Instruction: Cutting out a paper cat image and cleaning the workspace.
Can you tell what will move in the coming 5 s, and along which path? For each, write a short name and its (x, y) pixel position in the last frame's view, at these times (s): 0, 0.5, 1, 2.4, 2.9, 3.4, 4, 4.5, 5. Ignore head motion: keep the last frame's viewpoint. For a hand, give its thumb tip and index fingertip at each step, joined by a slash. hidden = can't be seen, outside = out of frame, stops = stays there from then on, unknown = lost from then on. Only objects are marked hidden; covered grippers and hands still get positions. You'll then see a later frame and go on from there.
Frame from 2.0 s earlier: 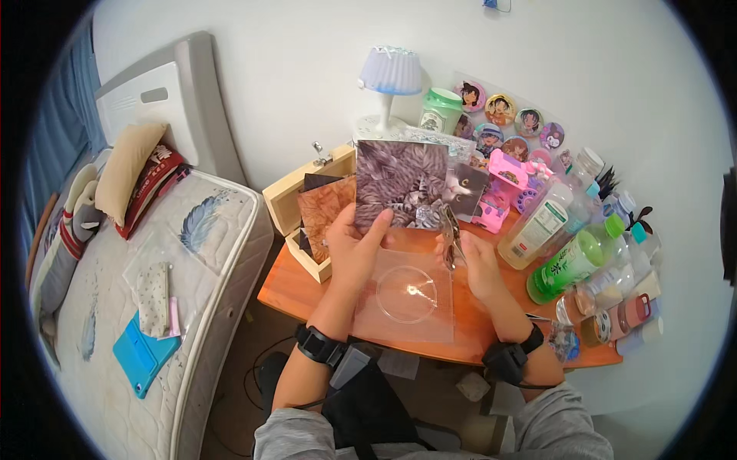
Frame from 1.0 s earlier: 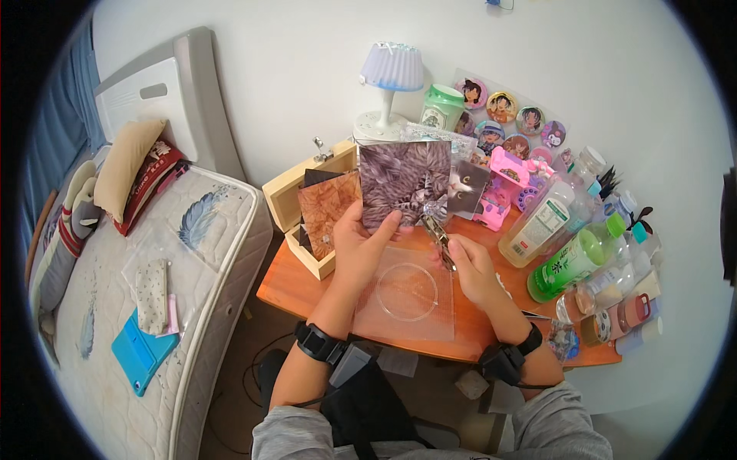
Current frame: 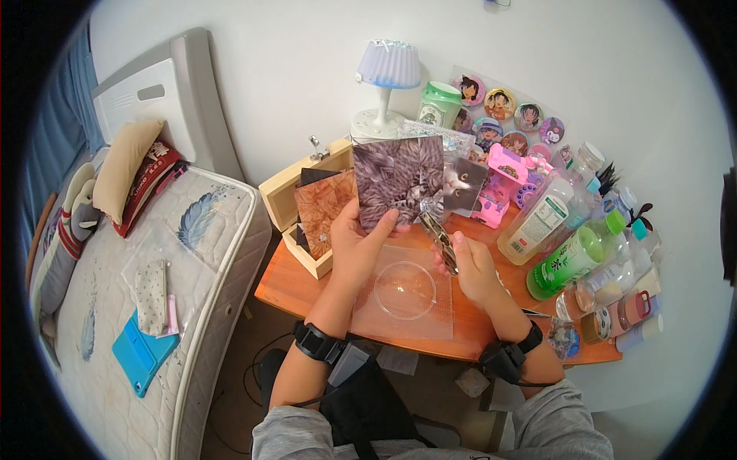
grey fur-patterned paper sheet: (398, 181) (389, 176) (311, 191) (321, 210) stops
metal clippers: (439, 236) (444, 232) (478, 205) (471, 214) (477, 206) (459, 214) (461, 215) (457, 241) (450, 246)
cat face card: (462, 183) (462, 183) (462, 183) (422, 225) (411, 270) (410, 280) (409, 278) (401, 277) (400, 279)
left hand: (394, 212)/(389, 202) (391, 209)/(385, 197) (288, 195)/(287, 203) (406, 244)/(387, 203) (394, 236)/(394, 209) (396, 232)/(396, 224) (387, 227)/(386, 227) (379, 225)/(378, 222) (386, 229)/(384, 224)
right hand: (458, 232)/(437, 253) (458, 228)/(438, 240) (464, 222)/(468, 211) (465, 235)/(454, 221) (464, 235)/(455, 223) (436, 258)/(442, 229) (446, 243)/(449, 225) (471, 236)/(465, 258) (465, 244)/(458, 255)

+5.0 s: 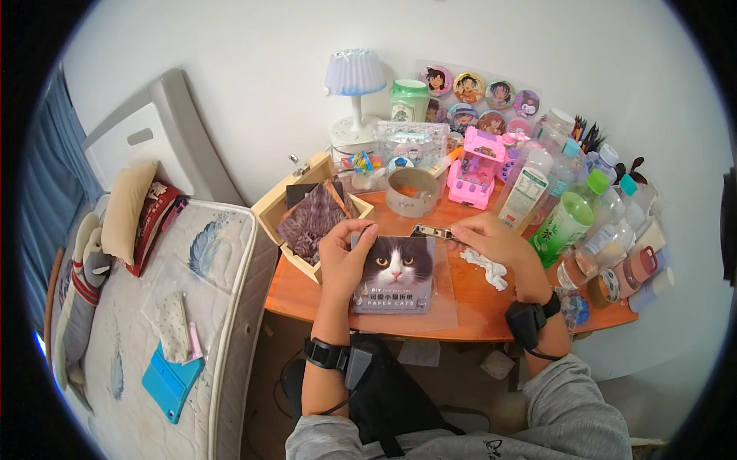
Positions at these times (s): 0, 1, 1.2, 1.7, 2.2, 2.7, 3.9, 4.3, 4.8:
right hand: (452, 230)/(449, 241) (455, 222)/(461, 240) (452, 220)/(458, 237) (461, 213)/(452, 237) (466, 213)/(455, 234) (462, 218)/(453, 236) (459, 213)/(447, 233) (458, 217)/(449, 230) (457, 221)/(465, 233)

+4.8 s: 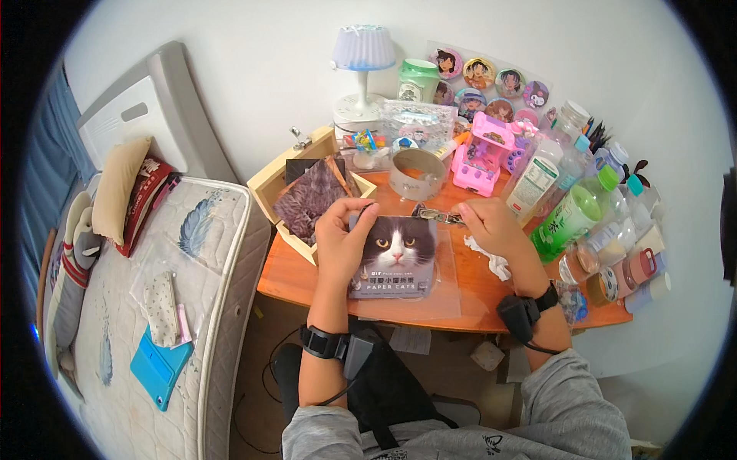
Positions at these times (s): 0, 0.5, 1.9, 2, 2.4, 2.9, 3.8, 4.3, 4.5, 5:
metal clippers: (441, 215) (441, 215) (437, 199) (444, 194) (471, 176) (432, 204) (427, 215) (425, 213) (427, 213) (431, 210)
cat face card: (395, 255) (393, 255) (402, 263) (401, 264) (420, 239) (402, 250) stops
left hand: (374, 207)/(371, 204) (373, 206)/(370, 204) (383, 211)/(385, 210) (385, 212)/(386, 209) (387, 219)/(390, 211) (376, 205)/(379, 203) (378, 207)/(374, 203) (379, 207)/(374, 202) (378, 207)/(373, 201) (372, 204)/(368, 199)
right hand: (462, 206)/(469, 220) (460, 206)/(454, 219) (434, 228)/(428, 211) (433, 230)/(430, 208) (457, 198)/(455, 186) (448, 210)/(434, 218) (442, 213)/(435, 229) (444, 209)/(444, 228) (442, 208)/(437, 226) (448, 207)/(442, 230)

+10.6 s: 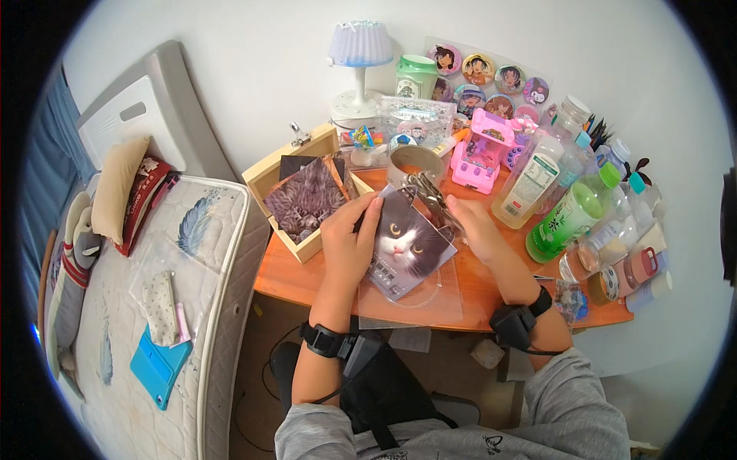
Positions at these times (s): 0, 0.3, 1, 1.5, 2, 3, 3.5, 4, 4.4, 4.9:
metal clippers: (431, 198) (435, 204) (436, 197) (434, 213) stops
cat face card: (405, 244) (406, 243) (403, 239) (357, 198) (283, 186) (309, 187) (297, 182) (311, 186) (256, 177) (300, 170)
left hand: (378, 201)/(377, 194) (375, 200)/(374, 194) (373, 200)/(371, 194) (308, 200)/(305, 194) (243, 198)/(234, 190) (294, 205)/(273, 202) (274, 201)/(276, 202) (286, 207)/(269, 206) (252, 213)/(234, 213) (283, 202)/(279, 208)
right hand: (449, 196)/(431, 218) (455, 196)/(435, 216) (457, 192)/(431, 213) (445, 219)/(446, 212) stops

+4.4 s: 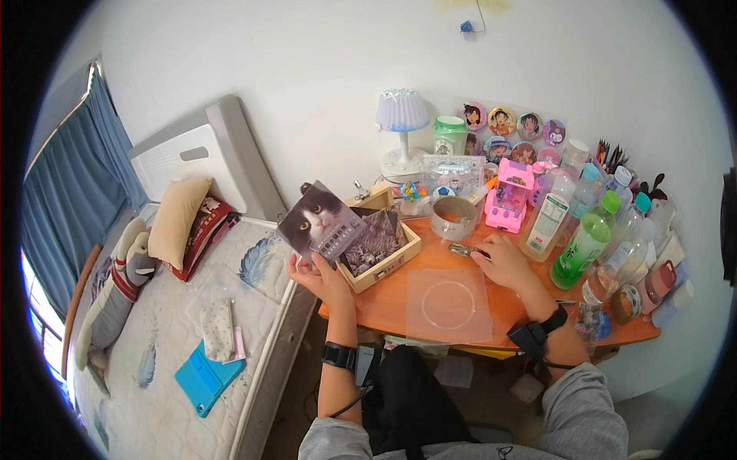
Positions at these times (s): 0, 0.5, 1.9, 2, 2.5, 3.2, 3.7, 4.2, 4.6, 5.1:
metal clippers: (466, 251) (465, 251) (466, 251) (467, 252) (463, 251) (465, 251) (478, 225) (485, 217) (479, 218) (464, 238)
cat face card: (321, 224) (358, 220) (388, 230) (388, 230) (388, 230) (388, 230) (388, 230) (388, 230) (374, 231) (375, 236)
clear plastic sheet with a circle: (448, 305) (448, 305) (434, 283) (427, 275) (404, 261) (378, 246) (431, 302) stops
left hand: (316, 254)/(300, 253) (343, 246)/(339, 250) (403, 312)/(414, 292) (395, 299)/(401, 281) (374, 275)/(374, 264) (357, 279)/(350, 260) (398, 327)/(410, 311) (408, 333)/(410, 305) (351, 250)/(322, 238) (350, 253)/(342, 238)
right hand: (475, 257)/(476, 251) (475, 257)/(476, 251) (476, 259)/(478, 251) (474, 260)/(477, 252) (473, 260)/(475, 251) (474, 259)/(476, 250) (491, 226)/(481, 236) (498, 221)/(486, 234) (493, 225)/(484, 234) (475, 248)/(476, 242)

